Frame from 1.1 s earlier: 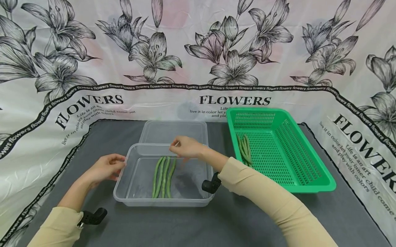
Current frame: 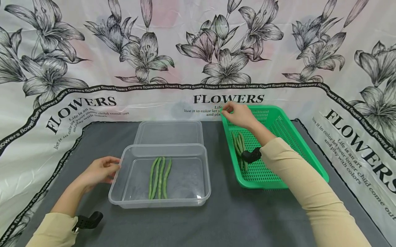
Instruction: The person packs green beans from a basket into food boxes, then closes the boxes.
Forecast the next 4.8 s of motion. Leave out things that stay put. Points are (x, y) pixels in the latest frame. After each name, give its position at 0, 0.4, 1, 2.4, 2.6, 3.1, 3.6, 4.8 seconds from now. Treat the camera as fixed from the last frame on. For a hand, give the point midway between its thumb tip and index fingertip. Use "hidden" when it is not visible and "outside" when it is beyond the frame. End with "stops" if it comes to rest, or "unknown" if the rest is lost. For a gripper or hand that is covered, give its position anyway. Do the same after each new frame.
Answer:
green bean: hidden hidden hidden (243, 145) (244, 145) (249, 137) (250, 128) (220, 133)
right hand: (225, 111) (242, 118) (249, 133) (245, 145) (248, 143) (252, 134) (251, 127) (221, 125)

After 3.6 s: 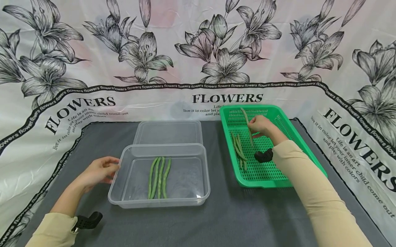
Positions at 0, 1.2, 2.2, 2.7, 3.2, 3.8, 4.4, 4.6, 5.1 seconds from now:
green bean: (249, 128) (219, 133) (181, 156) (175, 164) (171, 172) (172, 177) stops
right hand: (250, 126) (220, 125) (183, 149) (180, 159) (175, 167) (187, 141) (227, 120) (237, 125) (245, 142)

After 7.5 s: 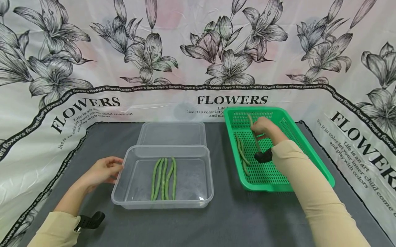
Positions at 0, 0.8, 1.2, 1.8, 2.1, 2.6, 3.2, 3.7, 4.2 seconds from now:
green bean: (254, 134) (224, 131) (206, 140) (185, 159) (180, 170) (185, 179) stops
right hand: (255, 129) (226, 124) (208, 135) (189, 153) (186, 161) (203, 133) (236, 124) (246, 139) (247, 148)

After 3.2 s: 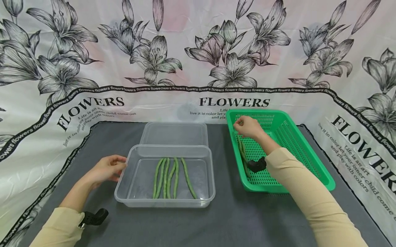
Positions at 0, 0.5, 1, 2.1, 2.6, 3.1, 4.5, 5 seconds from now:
green bean: hidden hidden (244, 157) (248, 149) (248, 134) (234, 121) (184, 177) (182, 179)
right hand: (238, 125) (248, 141) (248, 149) (251, 142) (249, 125) (235, 111) (190, 159) (216, 124)

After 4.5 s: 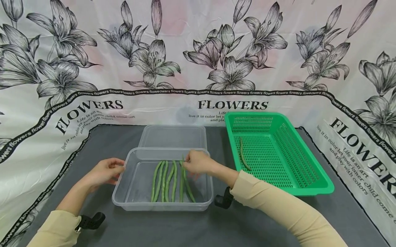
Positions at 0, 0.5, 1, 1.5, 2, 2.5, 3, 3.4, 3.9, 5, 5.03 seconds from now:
green bean: (242, 155) (242, 155) (242, 155) (242, 155) (242, 155) (242, 155) (242, 151) (250, 134) (246, 124) (197, 146) (196, 146)
right hand: (189, 161) (214, 127) (240, 129) (246, 143) (246, 152) (244, 155) (244, 152) (252, 138) (248, 124) (201, 149) (200, 150)

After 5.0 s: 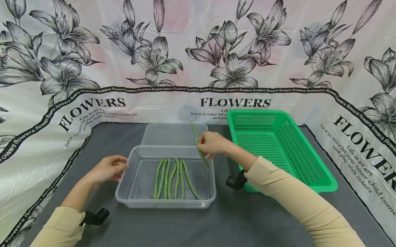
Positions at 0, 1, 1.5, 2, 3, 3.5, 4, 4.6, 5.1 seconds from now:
green bean: (198, 144) (183, 179) stops
green bean: hidden hidden hidden hidden hidden hidden (246, 150) (250, 127) (226, 126)
right hand: (202, 147) (189, 164) (223, 125) (251, 134) (244, 154) (244, 151) (248, 149) (251, 127) (231, 128)

